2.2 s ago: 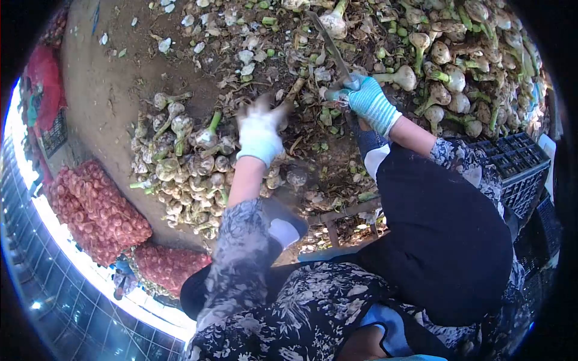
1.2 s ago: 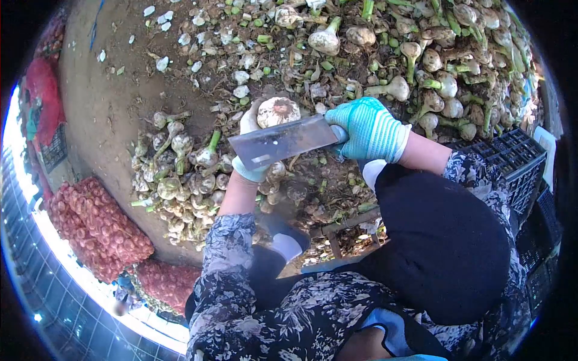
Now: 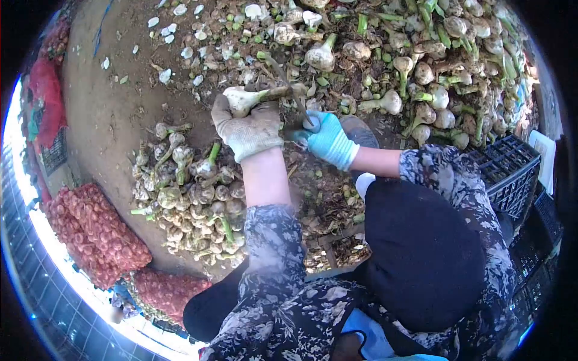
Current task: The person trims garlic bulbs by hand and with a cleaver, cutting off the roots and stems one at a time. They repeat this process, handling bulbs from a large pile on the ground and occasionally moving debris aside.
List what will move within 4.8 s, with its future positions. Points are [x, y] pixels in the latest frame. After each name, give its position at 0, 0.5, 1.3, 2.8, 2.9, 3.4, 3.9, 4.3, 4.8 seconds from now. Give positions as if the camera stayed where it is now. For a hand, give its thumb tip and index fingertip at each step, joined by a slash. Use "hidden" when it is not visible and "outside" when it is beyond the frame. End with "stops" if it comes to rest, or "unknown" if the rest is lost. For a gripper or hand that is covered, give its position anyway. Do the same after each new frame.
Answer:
steel cleaver: [287, 86] [315, 90] [277, 148] [303, 90] [290, 90] [288, 100] [295, 94] [315, 86] [336, 78]
garlic bulb with thick green stem: hidden hidden [275, 121] [231, 95] [230, 94] [230, 116] [228, 101] outside hidden
left hand: [219, 95]/[233, 86] [205, 143]/[221, 144] [277, 134]/[269, 120] [221, 100]/[234, 85] [216, 98]/[234, 84] [206, 119]/[226, 98] [204, 111]/[229, 82] [308, 73]/[281, 50] [142, 172]/[126, 170]
right hand: [288, 136]/[298, 130] [312, 129]/[315, 125] [325, 151]/[326, 135] [307, 155]/[310, 146] [297, 148]/[301, 139] [292, 142]/[298, 133] [301, 141]/[301, 119] [313, 124]/[309, 114] [384, 125]/[385, 119]

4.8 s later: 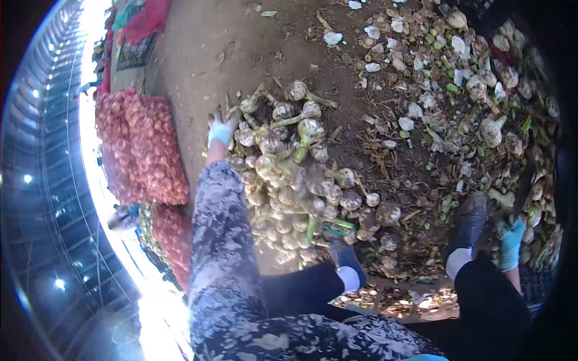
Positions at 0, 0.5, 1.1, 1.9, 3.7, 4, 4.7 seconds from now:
steel cleaver: [506, 167] [514, 168] [514, 161] [519, 170] [484, 134] [483, 217] hidden
large garlic bulb with green stem: hidden hidden hidden [482, 140] [481, 140] [451, 222] outside
left hand: [242, 119]/[221, 107] [289, 133]/[287, 130] [360, 107]/[338, 100] [482, 153]/[474, 124] [476, 157]/[469, 137] [439, 236]/[438, 222] outside
right hand: [500, 219]/[502, 213] [487, 202]/[489, 196] [488, 203]/[491, 193] [501, 185]/[506, 181] [468, 179]/[472, 174] [468, 258]/[470, 244] unknown

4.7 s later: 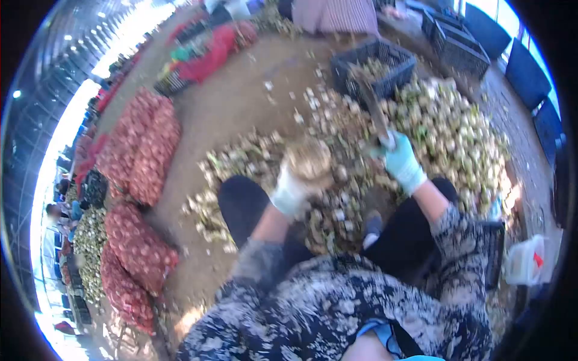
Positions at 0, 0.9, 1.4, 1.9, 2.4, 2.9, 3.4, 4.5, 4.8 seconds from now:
steel cleaver: [372, 104] [318, 188] [310, 178] [348, 141] [316, 144] [341, 157] [331, 154] [308, 146] [305, 158]
large garlic bulb with green stem: [308, 159] [324, 172] [308, 164] [294, 139] [282, 136] [284, 131] hidden hidden hidden
garlic bulb with brownish stem: hidden [343, 174] [343, 174] [343, 174] [343, 174] [343, 174] hidden [327, 157] [320, 167]
left hand: [330, 181]/[319, 150] [318, 176]/[321, 168] [320, 187]/[319, 172] [293, 140]/[299, 135] [271, 130]/[282, 128] [275, 127]/[286, 121] [300, 121]/[307, 125] [317, 151]/[314, 136] [304, 138]/[312, 138]
right hand: [370, 146]/[379, 144] [351, 190]/[348, 183] [338, 180]/[334, 172] [345, 154]/[350, 157] [301, 169]/[304, 165] [328, 177]/[332, 180] [340, 171]/[345, 167] [332, 156]/[335, 147] [333, 161]/[333, 154]

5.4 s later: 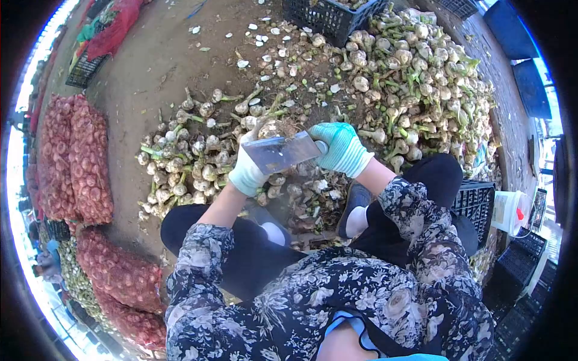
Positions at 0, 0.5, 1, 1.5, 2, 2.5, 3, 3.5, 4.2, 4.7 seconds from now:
steel cleaver: [282, 153] [320, 66] [252, 108] [308, 124] [319, 99] [274, 116] [327, 67] [341, 124] [281, 132] [252, 121]
garlic bulb with brownish stem: [274, 131] [242, 117] [200, 111] hidden hidden hidden hidden hidden hidden hidden
garlic bulb with loose skin: hidden hidden hidden hidden hidden hidden [264, 120] [266, 133] [255, 146] [205, 113]
left hand: [288, 144]/[287, 122] [220, 109]/[238, 106] [187, 106]/[198, 103] [242, 82]/[246, 78] [256, 110]/[251, 100] [250, 121]/[244, 111] [260, 121]/[271, 113] [281, 146]/[271, 121] [273, 160]/[255, 133] [197, 107]/[205, 108]
right hand: [315, 148]/[312, 140] [317, 118]/[317, 111] [239, 153]/[244, 147] [312, 142]/[316, 138] [300, 117]/[302, 119] [288, 136]/[291, 130] [291, 138]/[278, 110] [320, 154]/[320, 132] [314, 141]/[313, 136] [240, 171]/[248, 160]

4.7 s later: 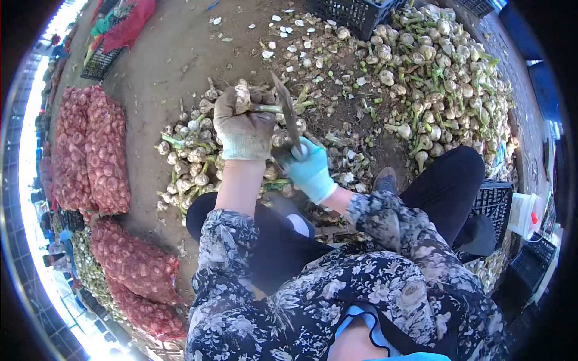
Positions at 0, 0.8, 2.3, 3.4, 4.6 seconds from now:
steel cleaver: [287, 108] [448, 72] [338, 118] hidden [368, 108]
white garlic bulb: hidden hidden [338, 110] [445, 57] hidden
left hand: [231, 91]/[240, 92] [249, 90]/[252, 91] [348, 125]/[330, 105] [352, 77]/[354, 75] [333, 109]/[322, 103]
right hand: [274, 158]/[282, 148] [440, 83]/[443, 77] [370, 122]/[369, 116] [353, 143]/[351, 147] [365, 123]/[369, 121]

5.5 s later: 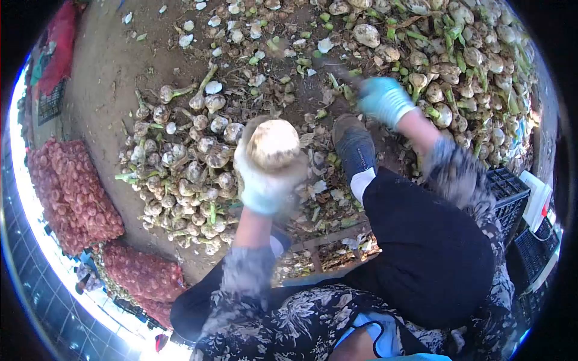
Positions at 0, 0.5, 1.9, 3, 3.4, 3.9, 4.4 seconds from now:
steel cleaver: [336, 70] [292, 84] [281, 104] [314, 94] [264, 140] [298, 83] [335, 71]
dirt-covered garlic bulb: [274, 144] [237, 97] hidden hidden hidden hidden hidden
small garlic bulb with pale stem: hidden hidden [231, 105] [226, 88] [264, 109] [265, 134] [230, 93]
left hand: [298, 141]/[276, 113] [224, 91]/[230, 92] [215, 99]/[229, 94] [225, 78]/[240, 75] [277, 123]/[253, 95] [277, 142]/[258, 116] [213, 84]/[229, 74]
right hand: [370, 114]/[366, 103] [292, 136]/[306, 137] [313, 136]/[321, 120] [309, 124]/[316, 122] [317, 139]/[315, 118] [334, 117]/[340, 111] [332, 101]/[332, 103]

